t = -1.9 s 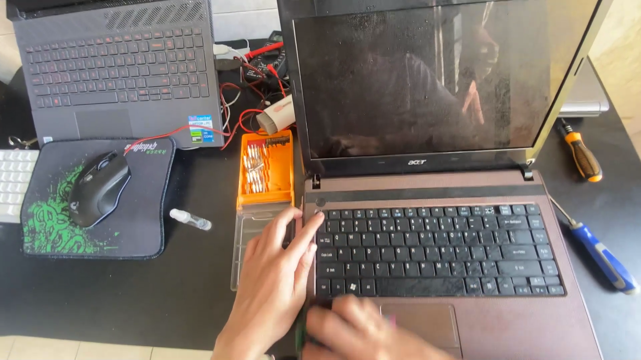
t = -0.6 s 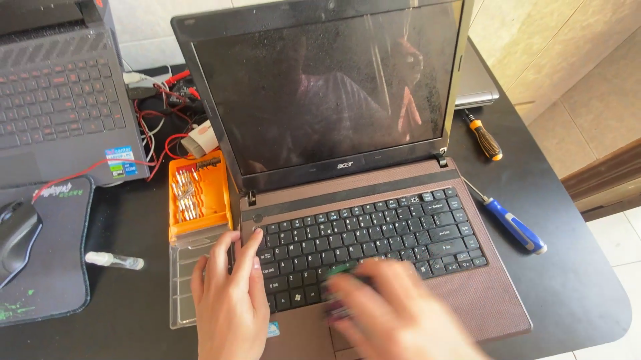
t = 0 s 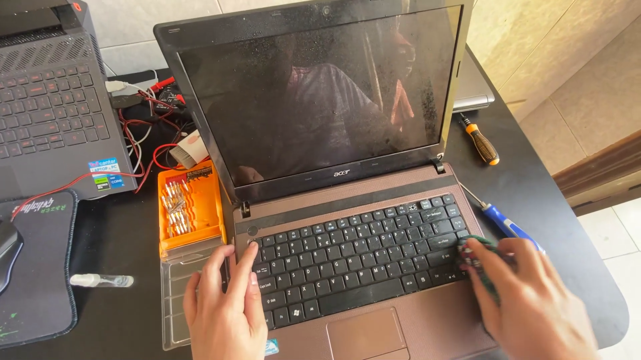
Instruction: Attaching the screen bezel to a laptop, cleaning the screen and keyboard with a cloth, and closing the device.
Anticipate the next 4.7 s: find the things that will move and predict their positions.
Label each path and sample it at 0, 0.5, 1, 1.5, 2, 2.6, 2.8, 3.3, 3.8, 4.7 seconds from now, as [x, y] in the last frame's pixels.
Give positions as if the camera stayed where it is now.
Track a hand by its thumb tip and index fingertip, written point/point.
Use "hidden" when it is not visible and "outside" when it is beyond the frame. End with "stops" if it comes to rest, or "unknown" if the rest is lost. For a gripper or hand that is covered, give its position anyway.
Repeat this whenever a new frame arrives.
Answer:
multicolored plaid cloth: [479, 262] [309, 250] [392, 171] [460, 169] [294, 196] [246, 221] [310, 190] [295, 249] [445, 213] [475, 272]
left hand: [248, 280]/[254, 248] [251, 275]/[257, 245] [248, 277]/[255, 246] [250, 276]/[258, 246] [253, 279]/[259, 244] [252, 278]/[258, 245] [252, 277]/[257, 245] [262, 272]/[257, 245] [258, 274]/[255, 246] [254, 277]/[254, 248]
right hand: [471, 272]/[471, 241] [310, 270]/[285, 247] [387, 190]/[384, 167] [454, 172]/[454, 152] [299, 206]/[296, 195] [259, 231]/[240, 218] [321, 207]/[306, 185] [296, 278]/[282, 262] [445, 227]/[442, 196] [474, 284]/[465, 253]

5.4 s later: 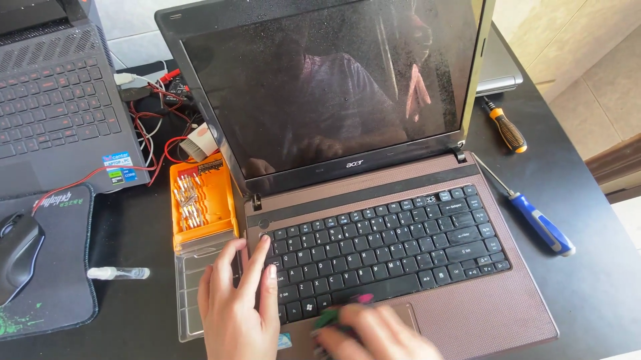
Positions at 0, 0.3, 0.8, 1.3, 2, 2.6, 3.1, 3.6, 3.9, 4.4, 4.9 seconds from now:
brown Acer laptop: [358, 182] [358, 182] [358, 182] [358, 182] [358, 182] [353, 177] [351, 170] [345, 166] [350, 164] [356, 173] [350, 174]
multicolored plaid cloth: [339, 320] [473, 263] [388, 251] [374, 247] [388, 245] [397, 233] [358, 160] [161, 4] [181, 9] outside [428, 45]
left hand: [269, 270]/[266, 241] [267, 273]/[266, 243] [301, 259]/[269, 240] [301, 255]/[280, 234] [294, 254]/[280, 232] [161, 69]/[172, 46] [188, 81]/[202, 76] [178, 79]/[211, 74] [190, 90]/[227, 99] [193, 93]/[223, 117] [174, 81]/[187, 130]
right hand: [326, 344]/[317, 331] [464, 272]/[457, 241] [370, 287]/[365, 235] [351, 271]/[351, 230] [367, 295]/[362, 218] [395, 240]/[381, 202] [359, 171]/[340, 118] [169, 57]/[119, 9] [177, 57]/[143, 19] outside [410, 79]/[442, 7]

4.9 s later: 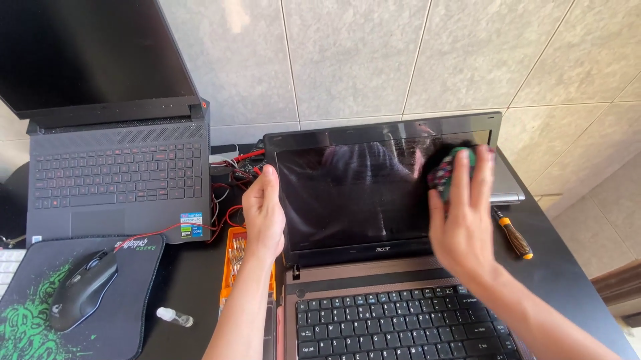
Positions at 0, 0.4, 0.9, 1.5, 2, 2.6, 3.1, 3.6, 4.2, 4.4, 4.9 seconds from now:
multicolored plaid cloth: [451, 172] [295, 180] [307, 220] [463, 208] [378, 240] [338, 250] [569, 249] [581, 281] [570, 302] stops
left hand: [268, 171]/[266, 203] [267, 172]/[284, 182] [267, 170]/[274, 199] [262, 179]/[280, 196] [263, 176]/[280, 194] [262, 179]/[282, 198] [264, 180]/[274, 205] [265, 175]/[269, 204] [289, 222]/[295, 203] [291, 239]/[300, 217] [293, 237]/[305, 218]
right hand: [437, 190]/[461, 153] [302, 214]/[286, 178] [320, 253]/[292, 243] [462, 226]/[442, 211] [379, 255]/[365, 249] [344, 264]/[334, 258] [557, 236]/[565, 211] [574, 268]/[581, 245] [534, 228]/[545, 202] [495, 211]/[512, 173] [479, 210]/[473, 197]

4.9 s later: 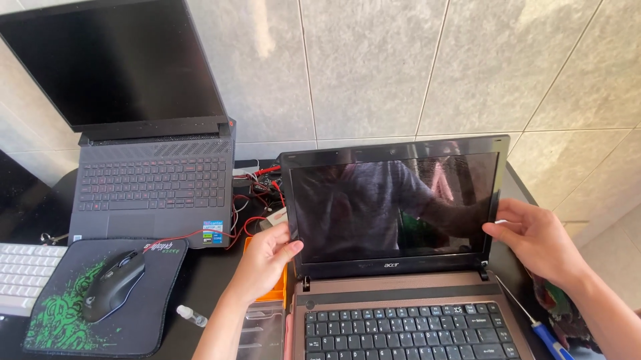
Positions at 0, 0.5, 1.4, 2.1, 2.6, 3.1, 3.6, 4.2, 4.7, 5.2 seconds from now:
left hand: [303, 243]/[314, 226] [309, 257]/[318, 239] [308, 259]/[315, 245] [311, 265]/[316, 258] [299, 237]/[282, 260] [298, 218]/[305, 220] [291, 209]/[283, 236] [278, 198]/[285, 232] [276, 194]/[280, 228] [284, 207]/[286, 237]
right hand: [485, 227]/[480, 214] [476, 243]/[463, 216] [485, 251]/[476, 224] [484, 258]/[473, 243] [494, 236]/[479, 227] [505, 212]/[492, 203] [502, 208]/[506, 227] [538, 182]/[531, 218] stops

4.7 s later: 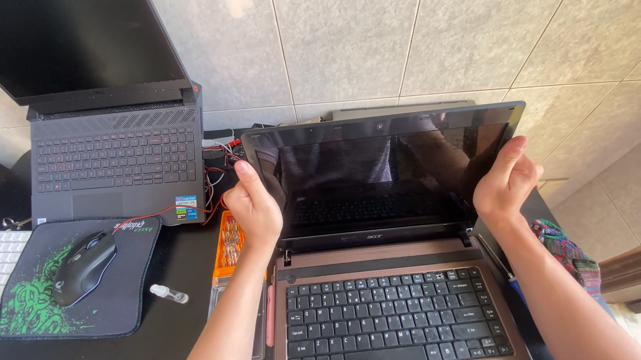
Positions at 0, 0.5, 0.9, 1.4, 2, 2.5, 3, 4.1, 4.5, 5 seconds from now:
brown Acer laptop: [377, 243] [375, 247] [371, 246] [362, 245] [349, 245] [362, 244] [374, 245] [380, 248] [399, 272] [396, 295]
left hand: [243, 169]/[251, 205] [253, 183]/[259, 214] [260, 188]/[258, 215] [262, 196]/[277, 185] [258, 200]/[273, 186] [271, 212]/[276, 182] [283, 247]/[290, 240] [278, 243]/[284, 246] [272, 260]/[284, 239] [241, 278]/[284, 253]
right hand: [522, 142]/[513, 179] [518, 145]/[516, 183] [509, 152]/[513, 190] [315, 322]/[307, 299] [286, 331]/[291, 297] [328, 301]/[320, 273] [469, 228]/[483, 234] [474, 234]/[480, 242] [495, 257]/[476, 226] [515, 263]/[480, 242]

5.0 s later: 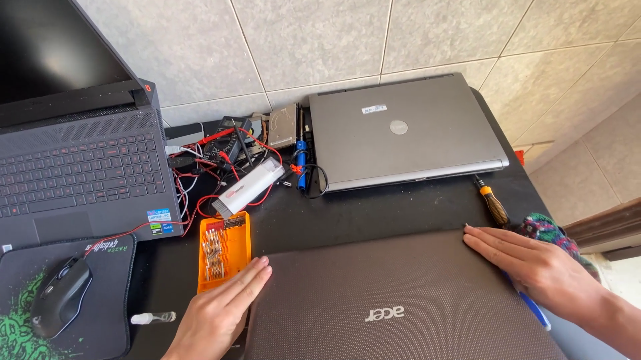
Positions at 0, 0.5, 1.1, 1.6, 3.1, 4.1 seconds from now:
brown Acer laptop: [386, 305] [383, 324] [387, 347] [386, 328] [374, 270] [374, 270]
left hand: [226, 297]/[268, 269] [256, 337]/[276, 294] [323, 313]/[322, 267] [344, 301]/[332, 251] [354, 252]/[331, 205] [345, 240]/[323, 198]
right hand: [503, 260]/[469, 240] [503, 291]/[467, 260] [435, 304]/[422, 249] [409, 295]/[412, 235] [375, 190]/[368, 160] [369, 186]/[364, 162]

